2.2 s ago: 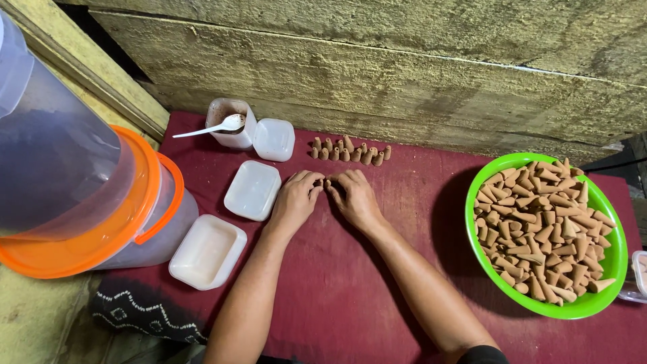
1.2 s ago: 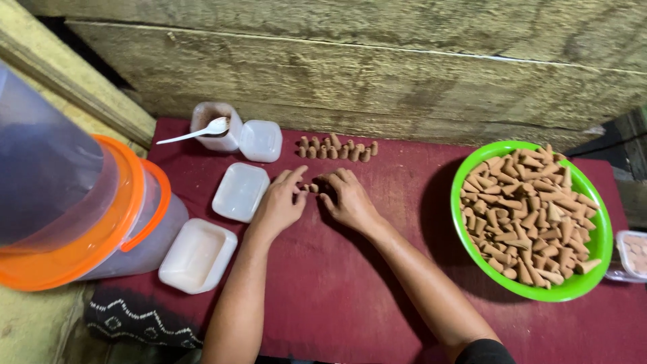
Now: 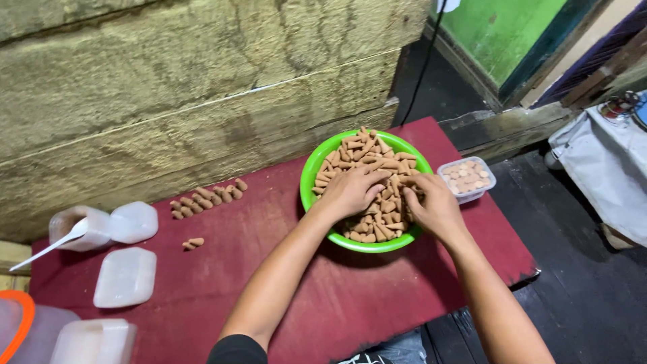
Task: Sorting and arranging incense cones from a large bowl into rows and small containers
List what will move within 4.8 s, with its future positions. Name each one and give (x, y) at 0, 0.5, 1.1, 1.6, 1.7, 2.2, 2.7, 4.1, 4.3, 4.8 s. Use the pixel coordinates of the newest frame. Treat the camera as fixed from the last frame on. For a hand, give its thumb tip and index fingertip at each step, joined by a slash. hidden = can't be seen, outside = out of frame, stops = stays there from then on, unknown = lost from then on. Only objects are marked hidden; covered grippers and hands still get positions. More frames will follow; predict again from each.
green bowl of incense cones: (366, 191) (366, 191) (366, 191) (366, 191) (366, 191) (366, 191) (365, 191) (303, 209) stops
left hand: (382, 185)/(388, 175) (351, 178)/(354, 175) (298, 173)/(299, 167) (307, 181)/(310, 166) (326, 186)/(334, 172) (339, 178)/(350, 171) (305, 182)/(300, 160) (299, 234)/(298, 230) (303, 237)/(297, 230) (293, 245)/(295, 241)
right hand: (404, 189)/(402, 182) (379, 179)/(386, 178) (367, 182)/(375, 179) (403, 184)/(406, 181) (398, 184)/(400, 179) (423, 198)/(419, 183) (418, 214)/(439, 187) (327, 223)/(329, 214) (332, 218)/(333, 211) (333, 215)/(335, 209)

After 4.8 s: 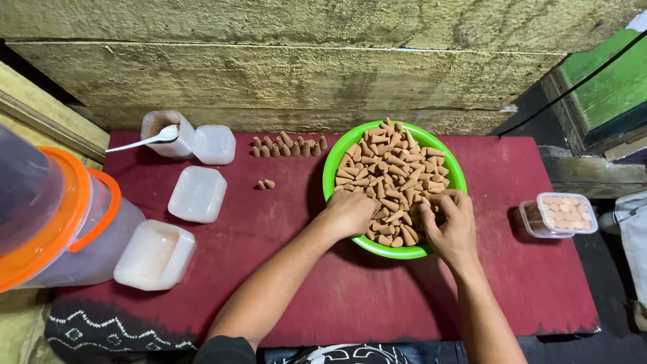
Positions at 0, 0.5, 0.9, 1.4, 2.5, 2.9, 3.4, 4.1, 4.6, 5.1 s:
brown incense cone: hidden hidden (258, 163) hidden hidden (266, 175) stops
brown incense cone: hidden (405, 177) (300, 165) hidden hidden (276, 176) stops
brown incense cone: hidden hidden hidden hidden hidden hidden hidden (454, 167) (393, 161) hidden
left hand: (368, 220)/(367, 216) (323, 192)/(324, 188) (255, 161)/(254, 163) (263, 174)/(265, 170) (273, 162)/(270, 168) (361, 177)/(361, 172) (412, 161)/(407, 150) (355, 166)/(371, 153) (280, 177)/(293, 164) (279, 163)/(282, 158)
right hand: (424, 205)/(429, 199) (399, 180)/(404, 171) (299, 171)/(299, 160) (275, 174)/(276, 172) (321, 187)/(332, 186) (436, 178)/(438, 163) (429, 177)/(432, 172) (451, 170)/(455, 164) (395, 158)/(394, 152) (300, 167)/(301, 162)

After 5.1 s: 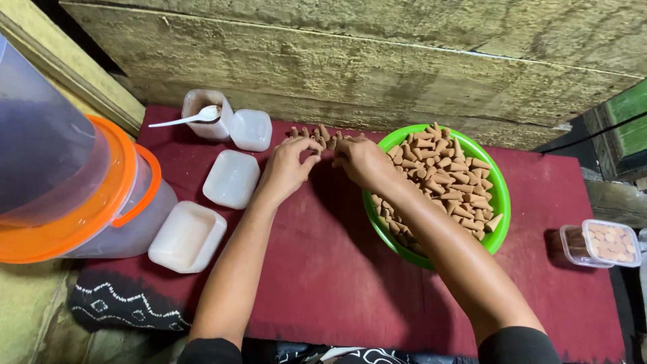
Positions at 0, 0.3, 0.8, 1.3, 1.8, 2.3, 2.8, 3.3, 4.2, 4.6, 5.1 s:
brown incense cone: hidden hidden hidden hidden hidden hidden hidden hidden (430, 215) (384, 187) (337, 164)
brown incense cone: hidden hidden hidden hidden hidden hidden hidden hidden (486, 224) (451, 201) (355, 171)
left hand: (319, 157)/(323, 153) (313, 167)/(316, 161) (306, 168)/(313, 162) (305, 171)/(312, 165) (308, 174)/(310, 161) (321, 146)/(309, 166) (417, 178)/(404, 184) (416, 188)/(417, 187) (431, 227)/(437, 224) (377, 189)/(386, 182) (336, 165)/(342, 158)
right hand: (337, 163)/(338, 158) (330, 167)/(334, 147) (328, 160)/(325, 142) (324, 156)/(321, 141) (336, 164)/(331, 151) (375, 198)/(384, 196) (490, 209)/(476, 198) (509, 218)/(503, 206) (487, 225)/(495, 223) (458, 202)/(459, 190) (357, 173)/(364, 166)

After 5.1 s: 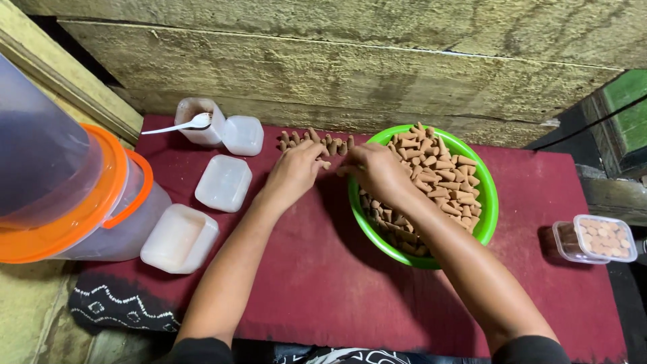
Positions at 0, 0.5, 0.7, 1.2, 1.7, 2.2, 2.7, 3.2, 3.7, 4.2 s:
brown incense cone: (341, 170) hidden hidden hidden (328, 174) stops
left hand: (322, 164)/(328, 157) (312, 166)/(321, 155) (309, 166)/(321, 148) (310, 168)/(327, 142) (309, 166)/(321, 145) (319, 160)/(334, 157) (379, 189)/(378, 176) (392, 192)/(389, 186) (393, 175)/(393, 171) (400, 182)/(395, 178)
right hand: (342, 171)/(348, 165) (339, 159)/(332, 144) (335, 157)/(327, 144) (333, 158)/(331, 141) (339, 158)/(340, 156) (441, 174)/(443, 174) (479, 203)/(471, 193) (481, 208)/(472, 194) (486, 206)/(473, 193) (462, 227)/(471, 223)

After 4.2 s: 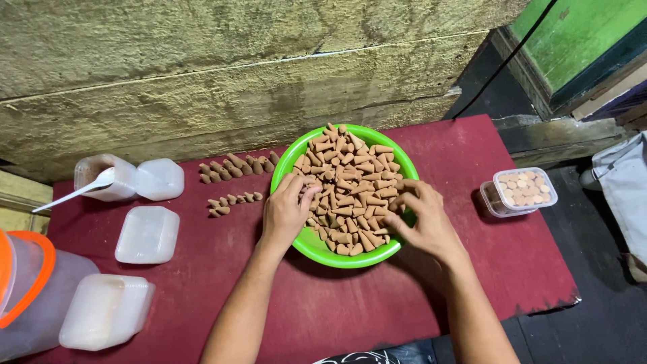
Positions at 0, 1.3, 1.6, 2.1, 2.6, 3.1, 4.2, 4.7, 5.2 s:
brown incense cone: (310, 188) (291, 184) (293, 184) (291, 186) (258, 210) (224, 212) hidden hidden hidden
brown incense cone: hidden hidden hidden (360, 156) (314, 173) (260, 193) hidden hidden hidden
left hand: (317, 190)/(313, 186) (294, 185)/(290, 177) (289, 186)/(287, 180) (292, 188)/(284, 179) (253, 209)/(249, 206) (224, 209)/(219, 207) (220, 214)/(224, 196) (222, 205)/(222, 198) (252, 199)/(254, 188)
right hand: (387, 217)/(396, 211) (330, 212)/(323, 188) (351, 213)/(350, 215) (371, 159)/(366, 145) (334, 162)/(338, 149) (262, 195)/(263, 187) (231, 194)/(237, 195) (248, 200)/(250, 197) (391, 169)/(393, 155)

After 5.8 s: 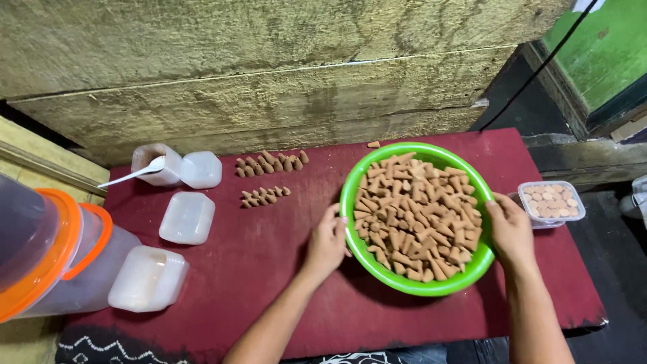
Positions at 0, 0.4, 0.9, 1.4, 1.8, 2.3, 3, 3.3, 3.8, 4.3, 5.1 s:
green bowl of incense cones: (418, 217) (431, 230) (423, 229) (422, 226) (426, 228) (421, 216) (392, 189) (406, 185) (411, 187) stops
left hand: (345, 218)/(347, 208) (347, 200)/(354, 201) (378, 148)/(385, 143) (361, 149)/(361, 147) (388, 224)/(395, 211) (345, 202)/(350, 190) (323, 180)/(328, 170) (335, 178)/(340, 167) (340, 173)/(342, 160) (416, 159)/(416, 154) (405, 159)/(404, 148)
right hand: (488, 203)/(481, 196) (501, 216)/(493, 210) (497, 215)/(489, 208) (497, 213)/(487, 208) (498, 214)/(488, 208) (497, 201)/(487, 193) (457, 171)/(453, 165) (477, 166)/(468, 161) (480, 171)/(479, 158) (458, 153)/(452, 140) (457, 152)/(453, 143)

